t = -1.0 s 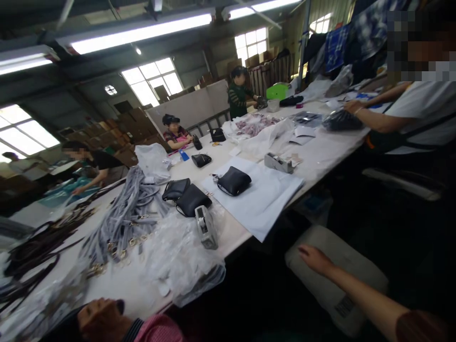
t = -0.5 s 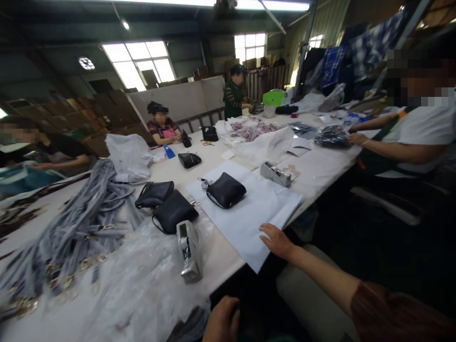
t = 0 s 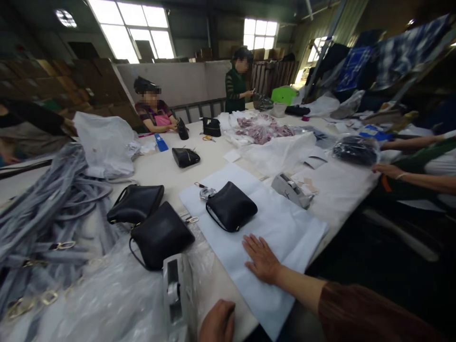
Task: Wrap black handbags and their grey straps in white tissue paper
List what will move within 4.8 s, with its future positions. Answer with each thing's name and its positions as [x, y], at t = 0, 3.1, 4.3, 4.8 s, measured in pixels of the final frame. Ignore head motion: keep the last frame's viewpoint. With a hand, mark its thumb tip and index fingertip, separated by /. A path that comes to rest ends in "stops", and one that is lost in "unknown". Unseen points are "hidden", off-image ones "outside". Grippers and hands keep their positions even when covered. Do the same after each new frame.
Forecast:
black leather handbag: [232, 206] [233, 167] [269, 162] [269, 162]
left hand: [231, 318]/[237, 311] [254, 167]/[245, 165] unknown
right hand: [248, 264]/[242, 244] [274, 169]/[270, 161] unknown

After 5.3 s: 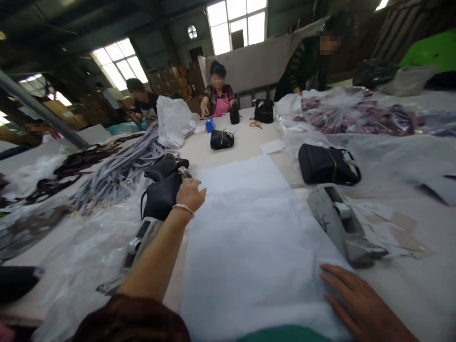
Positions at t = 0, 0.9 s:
small coiled grey strap: [185, 174] [183, 189]
left hand: [204, 191]/[201, 185] [204, 327]/[198, 321]
right hand: [329, 297]/[319, 277] [340, 283]/[343, 286]

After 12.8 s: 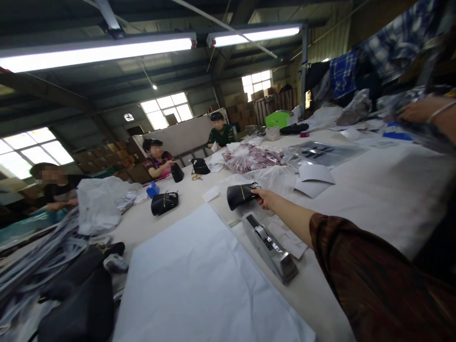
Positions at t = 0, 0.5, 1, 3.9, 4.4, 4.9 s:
black leather handbag: [241, 196] [232, 194] [193, 233] hidden hidden [169, 284]
right hand: [253, 192]/[254, 197] [238, 188]/[239, 189] [212, 215]/[211, 213] [214, 199]/[213, 196] [213, 203]/[213, 198] [215, 193]/[216, 192]

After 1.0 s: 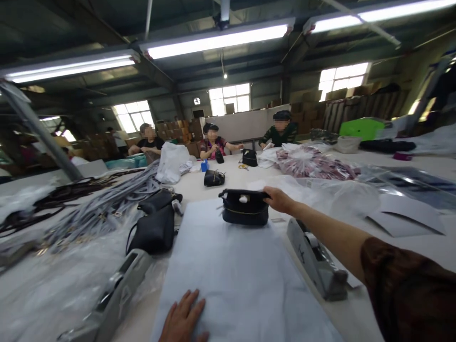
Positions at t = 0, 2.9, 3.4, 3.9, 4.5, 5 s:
black leather handbag: [245, 207] hidden hidden [220, 235] [219, 239] [220, 249]
small white paper piece: hidden [257, 181] [254, 184] [258, 182] [218, 266] [219, 285]
right hand: [266, 200]/[266, 197] [261, 189]/[261, 186] [257, 192]/[258, 188] [268, 183]/[268, 183] [237, 262]/[236, 267] [236, 294]/[234, 290]

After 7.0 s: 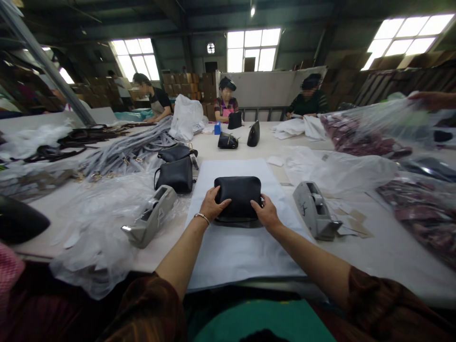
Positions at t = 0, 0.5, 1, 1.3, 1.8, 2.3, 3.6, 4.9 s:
stack of white tissue paper: [242, 228] [242, 228] [242, 228] [242, 228] [242, 228] [242, 228] [242, 228] [236, 215]
left hand: [229, 200]/[220, 186] [216, 218]/[216, 217] [231, 228]/[231, 225] [238, 227]/[236, 225] [245, 228]/[242, 225] [233, 232]/[228, 225] [241, 199]/[237, 186] [243, 197]/[233, 184]
right hand: [252, 200]/[258, 194] [253, 202]/[255, 201] [255, 201]/[254, 200] [256, 201]/[254, 200] [257, 201]/[256, 198] [258, 201]/[255, 197] [240, 195]/[236, 184] [235, 164]/[237, 161]

